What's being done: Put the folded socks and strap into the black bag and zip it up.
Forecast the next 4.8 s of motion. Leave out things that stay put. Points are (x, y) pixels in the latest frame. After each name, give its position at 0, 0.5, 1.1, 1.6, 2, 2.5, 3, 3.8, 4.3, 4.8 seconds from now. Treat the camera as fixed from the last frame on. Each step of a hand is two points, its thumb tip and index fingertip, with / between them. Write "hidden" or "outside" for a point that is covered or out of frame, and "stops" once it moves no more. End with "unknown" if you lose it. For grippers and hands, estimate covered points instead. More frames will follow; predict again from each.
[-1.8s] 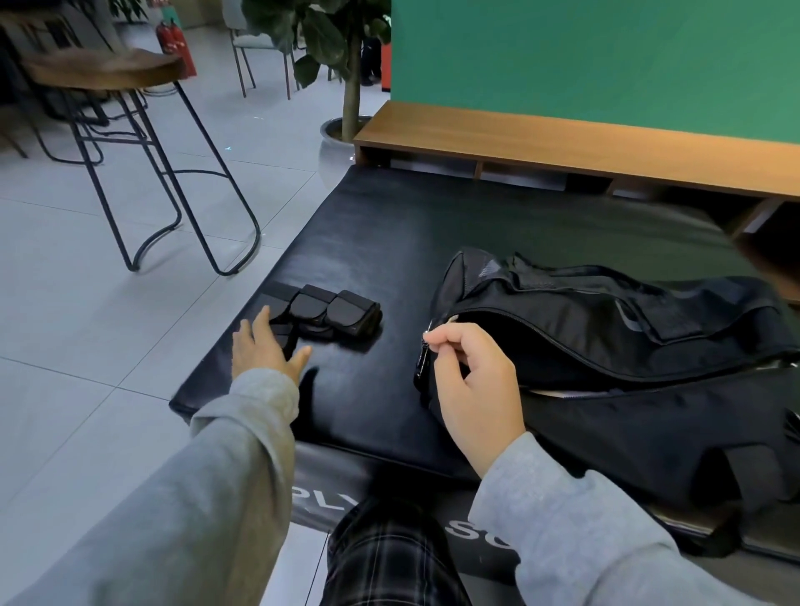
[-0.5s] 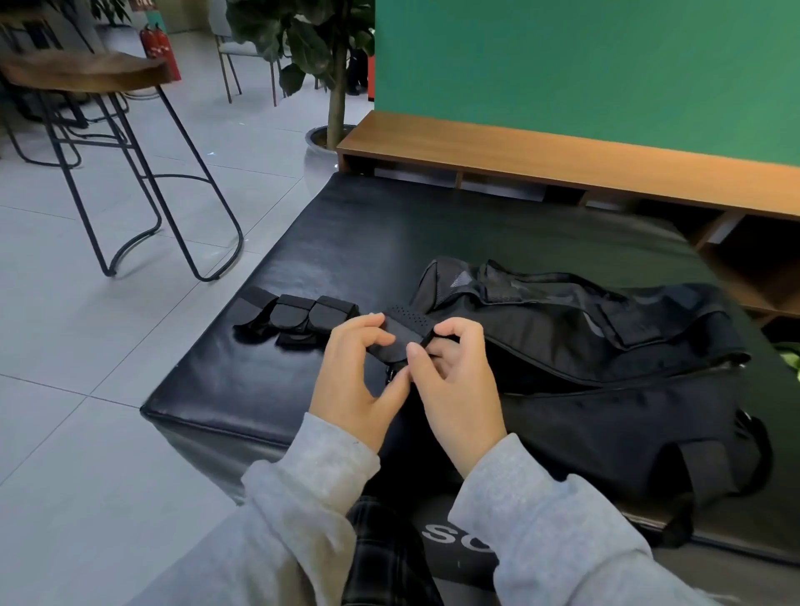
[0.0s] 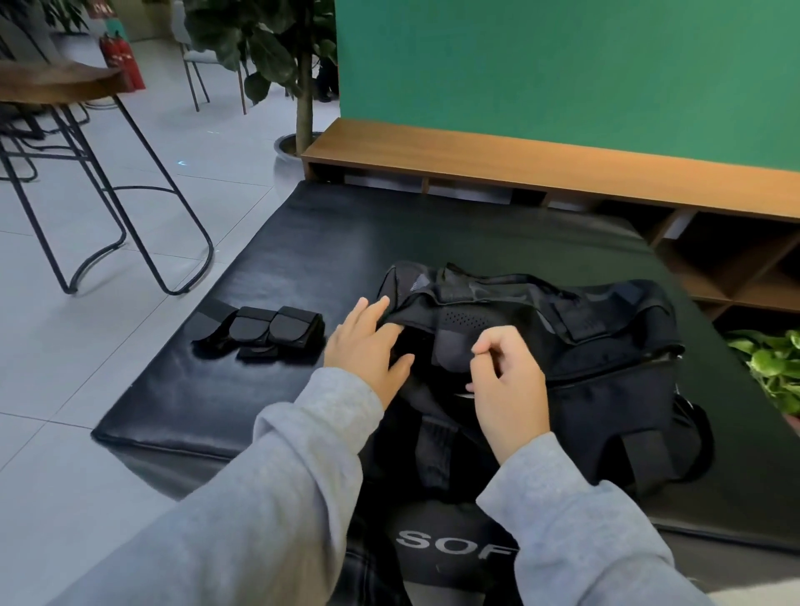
folded black strap: (296, 331) (296, 331) (296, 331) (296, 331) (309, 326) (308, 329) (323, 334) (342, 374) (335, 391) (346, 365)
left hand: (409, 348)/(401, 325) (399, 310)/(430, 246) (388, 318)/(433, 254) (400, 326)/(431, 284) (312, 337)/(305, 301) (319, 346)/(309, 317) (331, 342)/(318, 316) (348, 388)/(340, 348) (345, 402)/(345, 373) (372, 384)/(321, 323)
right hand: (479, 355)/(470, 350) (462, 347)/(447, 328) (449, 364)/(451, 341) (442, 349)/(435, 311) (433, 337)/(439, 290) (424, 340)/(430, 286) (429, 340)/(430, 289) (447, 351)/(454, 296) (448, 374)/(450, 316) (416, 396)/(396, 354)

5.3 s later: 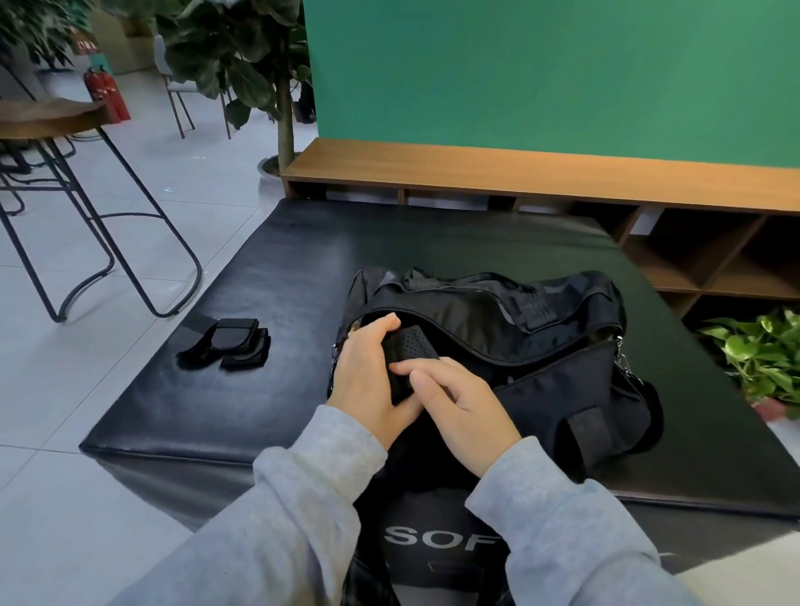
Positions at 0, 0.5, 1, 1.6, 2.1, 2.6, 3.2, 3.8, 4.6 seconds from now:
folded black strap: (408, 355) (430, 342) hidden hidden hidden hidden hidden hidden hidden
folded black strap: (240, 341) (240, 341) (240, 341) (240, 341) (240, 341) (243, 338) (256, 343) (279, 352) (327, 364)
left hand: (425, 380)/(393, 311) (363, 355)/(375, 294) (361, 362)/(393, 290) (364, 360)/(393, 302) (277, 358)/(297, 325) (266, 366)/(245, 332) (264, 357)/(251, 327) (284, 364)/(270, 345) (349, 389)/(331, 356)
right hand: (408, 371)/(385, 367) (414, 367)/(399, 348) (408, 370)/(387, 331) (411, 359)/(389, 325) (353, 349)/(349, 303) (347, 354)/(344, 309) (351, 355)/(346, 310) (358, 362)/(346, 319) (351, 378)/(344, 333)

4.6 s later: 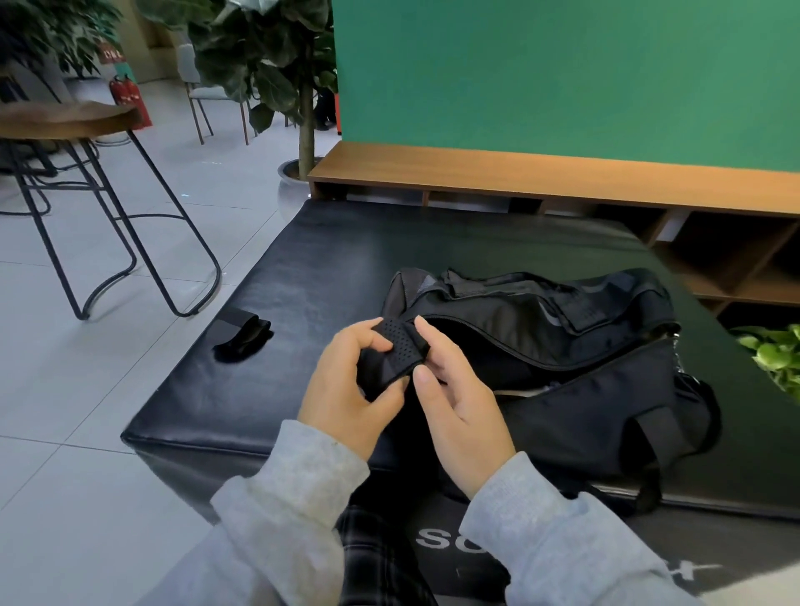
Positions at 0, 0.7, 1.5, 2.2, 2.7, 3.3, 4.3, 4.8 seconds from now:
folded black strap: (391, 352) (486, 368) hidden hidden hidden hidden hidden hidden
folded black strap: (240, 335) (240, 335) (240, 335) (240, 335) (240, 335) (246, 331) (287, 367) (322, 409)
left hand: (409, 379)/(394, 344) (462, 365)/(444, 319) (413, 344)/(450, 290) (394, 356)/(434, 309) (296, 377)/(281, 329) (286, 363)/(245, 306) (286, 385)/(299, 361) (320, 426)/(306, 372)
right hand: (412, 367)/(411, 320) (480, 381)/(474, 367) (450, 366)/(456, 323) (445, 356)/(426, 323) (394, 367)/(391, 312) (387, 354)/(381, 311) (394, 372)/(382, 332) (411, 396)/(394, 365)

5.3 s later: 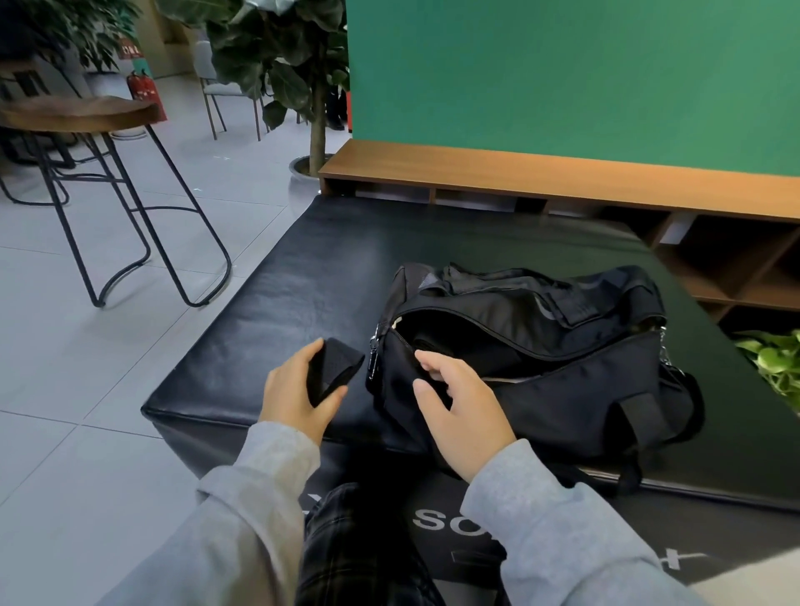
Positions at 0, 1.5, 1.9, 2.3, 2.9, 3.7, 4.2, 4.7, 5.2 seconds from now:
black duffel bag: (525, 369) (537, 362) (525, 363) (508, 364) (495, 361) (499, 355) (500, 354) (515, 360) (524, 369)
left hand: (339, 388)/(317, 340) (428, 360)/(422, 358) (440, 348)/(432, 351) (482, 400)/(478, 374) (585, 358)/(575, 333) (674, 328)/(673, 331) (666, 313)/(669, 317) (599, 294)/(602, 307) (540, 309)/(545, 321)
right hand: (415, 379)/(410, 344) (477, 356)/(451, 338) (539, 338)/(519, 330) (628, 343)/(628, 309) (660, 337)/(652, 331) (682, 323)/(672, 336) (639, 340)/(635, 318) (702, 346)/(681, 326) (611, 339)/(602, 311)

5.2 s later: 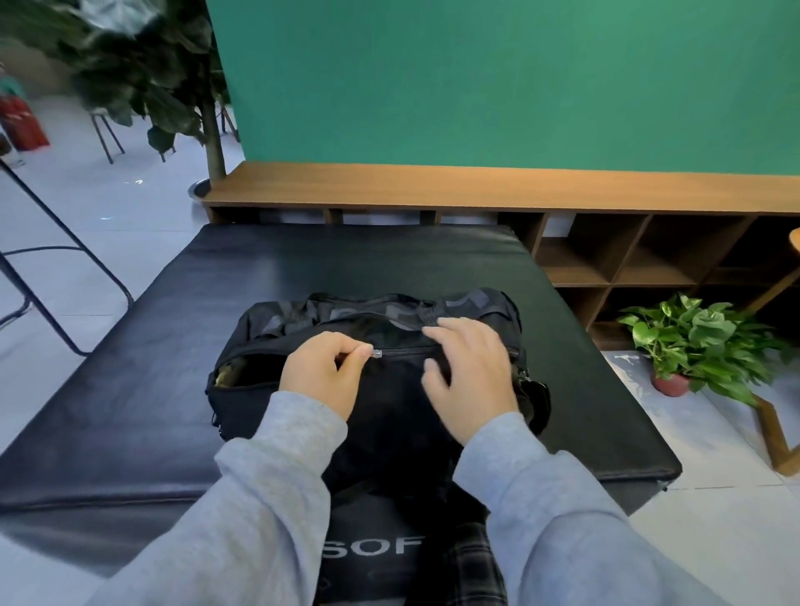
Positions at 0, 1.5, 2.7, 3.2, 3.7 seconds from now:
black duffel bag: (372, 394) (367, 381) (360, 230) (337, 163) (343, 117)
left hand: (363, 340)/(367, 351) (310, 388)/(306, 363) (302, 185)/(308, 191) (296, 124)/(299, 130) (298, 94)/(304, 87)
right hand: (430, 359)/(425, 332) (398, 362)/(402, 366) (404, 200)/(411, 197) (383, 134)/(387, 129) (381, 94)/(381, 88)

